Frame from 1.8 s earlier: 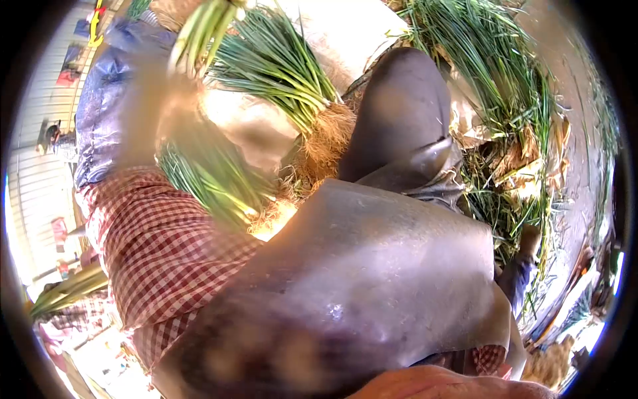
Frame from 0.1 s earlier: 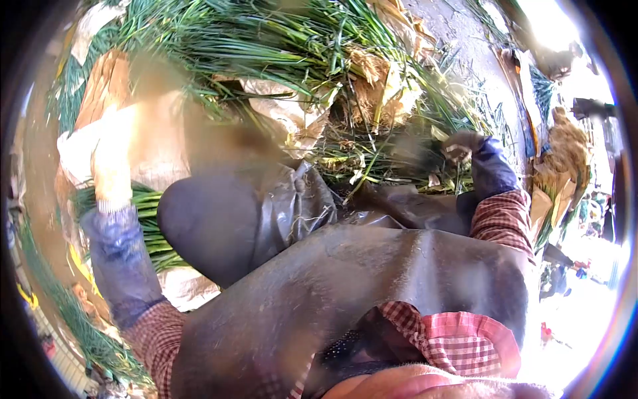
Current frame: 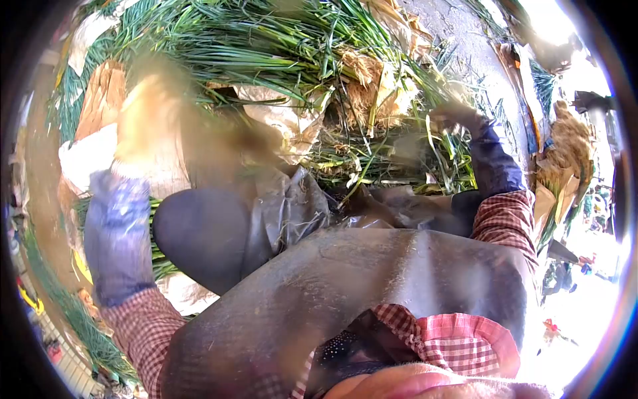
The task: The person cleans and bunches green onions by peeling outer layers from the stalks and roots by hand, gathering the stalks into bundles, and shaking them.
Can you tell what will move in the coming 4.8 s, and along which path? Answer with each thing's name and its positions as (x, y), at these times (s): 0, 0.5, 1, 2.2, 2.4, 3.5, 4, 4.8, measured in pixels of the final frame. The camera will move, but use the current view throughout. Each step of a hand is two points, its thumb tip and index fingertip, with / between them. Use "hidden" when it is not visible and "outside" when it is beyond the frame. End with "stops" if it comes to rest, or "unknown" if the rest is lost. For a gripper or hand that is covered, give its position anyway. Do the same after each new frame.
small bunch of green onions with roots: hidden hidden hidden (345, 69) (336, 68) (347, 100) (361, 106) (370, 123)
large bundle of unpeeled green onions: (294, 52) (303, 44) (323, 52) (315, 65) stops
left hand: (164, 99)/(167, 86) (303, 51)/(288, 65) (319, 68)/(281, 63) (335, 121)/(338, 113) (325, 114)/(326, 108) (358, 127)/(361, 120) (370, 144)/(363, 133) (375, 152)/(383, 149)
right hand: (434, 113)/(433, 116) (354, 71)/(358, 59) (390, 56)/(392, 49) (366, 82)/(372, 73) (349, 88)/(356, 84) (406, 120)/(394, 109) (373, 102)/(368, 101) (368, 107)/(358, 102)

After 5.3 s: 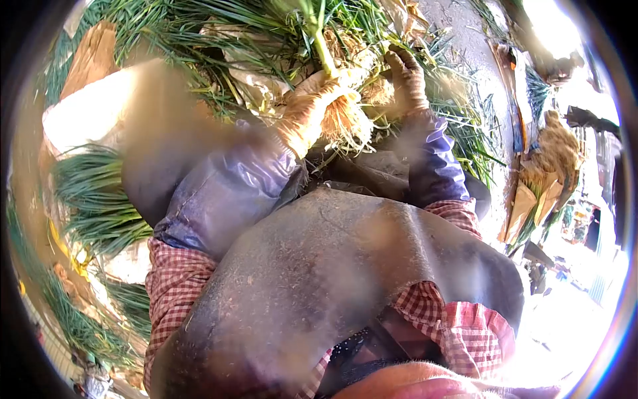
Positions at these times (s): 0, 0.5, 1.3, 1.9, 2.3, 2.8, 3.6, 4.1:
small bunch of green onions with roots: (325, 58) (331, 65) (355, 40) (332, 15) (306, 12) (299, 16) (281, 25) (280, 32)
large bundle of unpeeled green onions: (304, 25) (304, 25) (304, 25) (304, 25) (304, 25) (304, 25) (307, 20) (335, 0)
left hand: (343, 83)/(351, 76) (344, 100)/(347, 98) (354, 55)/(358, 58) (343, 22)/(347, 15) (324, 41)/(327, 34) (321, 48)/(318, 33) (308, 53)/(307, 45) (309, 60)/(309, 48)
right hand: (388, 55)/(387, 49) (334, 87)/(321, 86) (429, 134)/(431, 136) (339, 125)/(333, 117) (369, 133)/(359, 121) (403, 66)/(395, 59) (379, 44)/(378, 45) (387, 24)/(391, 19)

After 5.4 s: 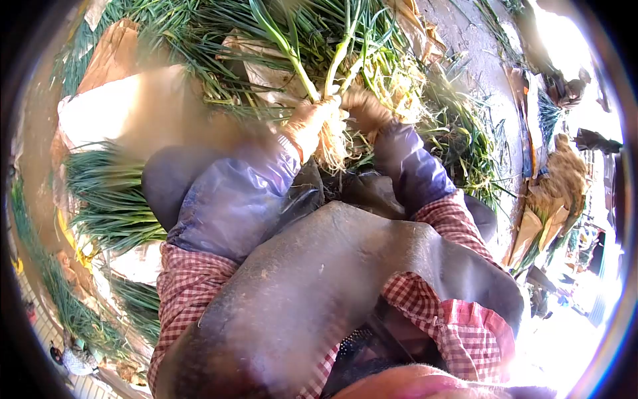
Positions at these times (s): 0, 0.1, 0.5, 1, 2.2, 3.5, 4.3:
small bunch of green onions with roots: (321, 82) (328, 85) (327, 83) (329, 77) (339, 90) (343, 104) (330, 75)
left hand: (339, 106)/(343, 104) (342, 110)/(345, 108) (341, 102)/(344, 96) (341, 102)/(346, 92) (339, 109)/(351, 117) (354, 131)/(353, 125) (350, 118)/(366, 95)
right hand: (340, 95)/(330, 87) (348, 77)/(345, 69) (347, 95)/(344, 91) (369, 148)/(368, 145) (357, 131)/(345, 123) (363, 128)/(354, 114) (408, 131)/(404, 125)

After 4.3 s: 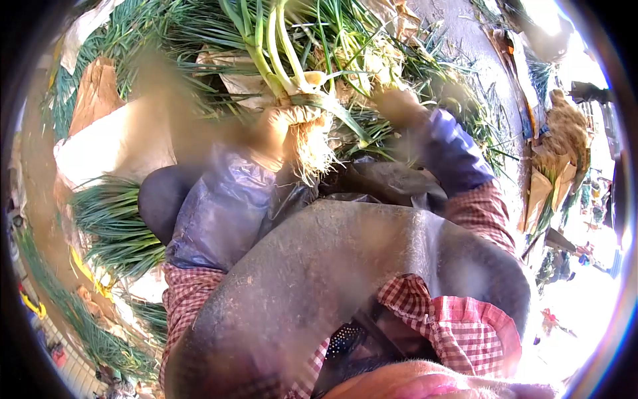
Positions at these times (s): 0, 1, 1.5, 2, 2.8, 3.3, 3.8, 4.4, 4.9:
small bunch of green onions with roots: (281, 72) (306, 90) (296, 87) (263, 66) (293, 83) (272, 78) (279, 91) stops
left hand: (309, 109)/(323, 82) (342, 122)/(351, 120) (336, 121)/(341, 113) (301, 87)/(305, 74) (332, 108)/(333, 100) (324, 98)/(323, 93) (326, 116)/(320, 101) (310, 104)/(313, 96) (321, 119)/(347, 92)
right hand: (389, 110)/(385, 105) (392, 131)/(387, 114) (382, 16)/(383, 11) (383, 52)/(389, 55) (350, 117)/(349, 107) (417, 135)/(412, 135) (343, 100)/(337, 93) (364, 145)/(356, 135) (405, 122)/(397, 113)

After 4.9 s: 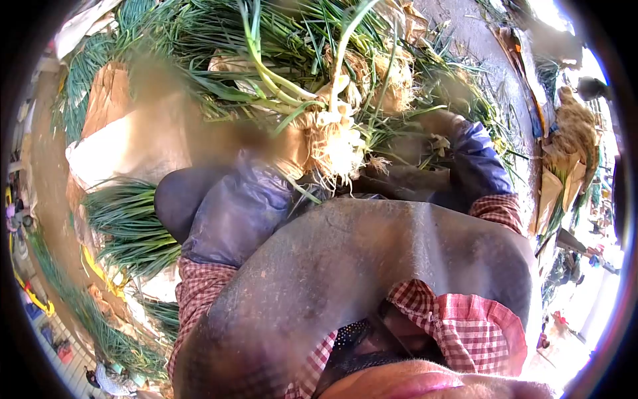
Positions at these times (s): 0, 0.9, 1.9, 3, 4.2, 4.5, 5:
small bunch of green onions with roots: (294, 92) (299, 50) (311, 83) (285, 88) (320, 80) (320, 73) (312, 86)
left hand: (335, 120)/(359, 95) (311, 84)/(321, 64) (338, 107)/(343, 99) (331, 109)/(328, 97) (333, 120)/(339, 111) (331, 110)/(344, 110) (336, 118)/(333, 109)
right hand: (416, 123)/(408, 115) (383, 87)/(380, 84) (351, 105)/(345, 97) (406, 142)/(401, 121) (356, 90)/(354, 80) (357, 138)/(353, 130) (375, 102)/(360, 99)

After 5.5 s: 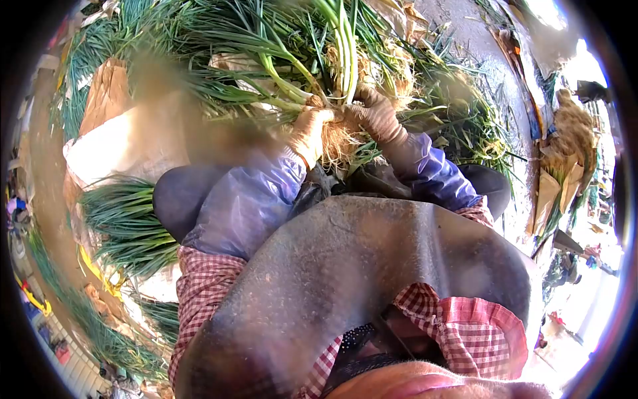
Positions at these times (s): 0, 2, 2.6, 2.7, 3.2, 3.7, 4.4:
left hand: (330, 111)/(336, 106) (345, 118)/(348, 105) (342, 116)/(338, 105) (342, 115)/(339, 105) (348, 119)/(348, 108) (336, 116)/(338, 106) (341, 118)/(342, 108)
right hand: (343, 111)/(341, 97) (351, 77)/(333, 78) (347, 89)/(346, 88) (351, 90)/(351, 89) (365, 62)/(358, 70) (368, 72)/(369, 72) (366, 163)/(371, 167)

